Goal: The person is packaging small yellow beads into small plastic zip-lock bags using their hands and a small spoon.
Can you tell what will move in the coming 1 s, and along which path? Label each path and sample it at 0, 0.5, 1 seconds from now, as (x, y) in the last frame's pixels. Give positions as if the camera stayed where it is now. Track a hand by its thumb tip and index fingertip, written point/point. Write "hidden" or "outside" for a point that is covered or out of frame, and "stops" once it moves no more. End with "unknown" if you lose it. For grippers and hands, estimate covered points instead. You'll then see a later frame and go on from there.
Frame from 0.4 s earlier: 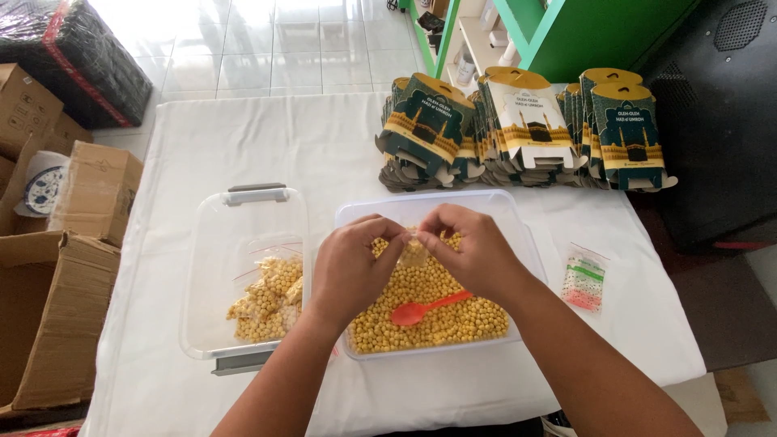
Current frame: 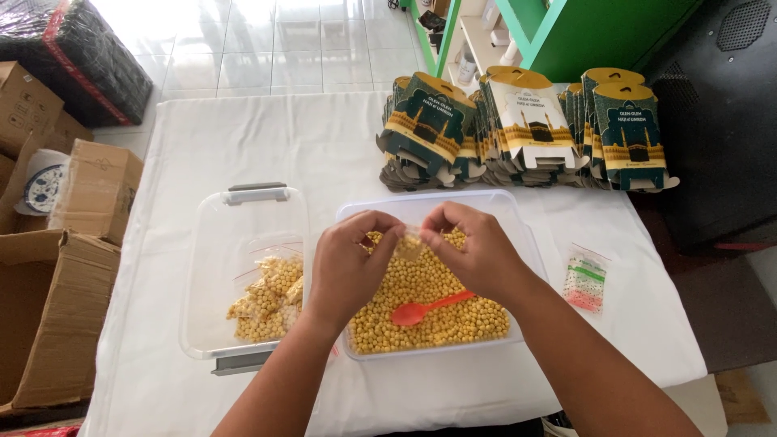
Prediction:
small zip-lock bag of yellow beads: (410, 245) (403, 242) (295, 252)
left hand: (399, 228)/(404, 229) (388, 223)/(392, 227) (289, 225)/(293, 218)
right hand: (421, 234)/(426, 239) (415, 230)/(421, 239) (409, 241)/(437, 255)

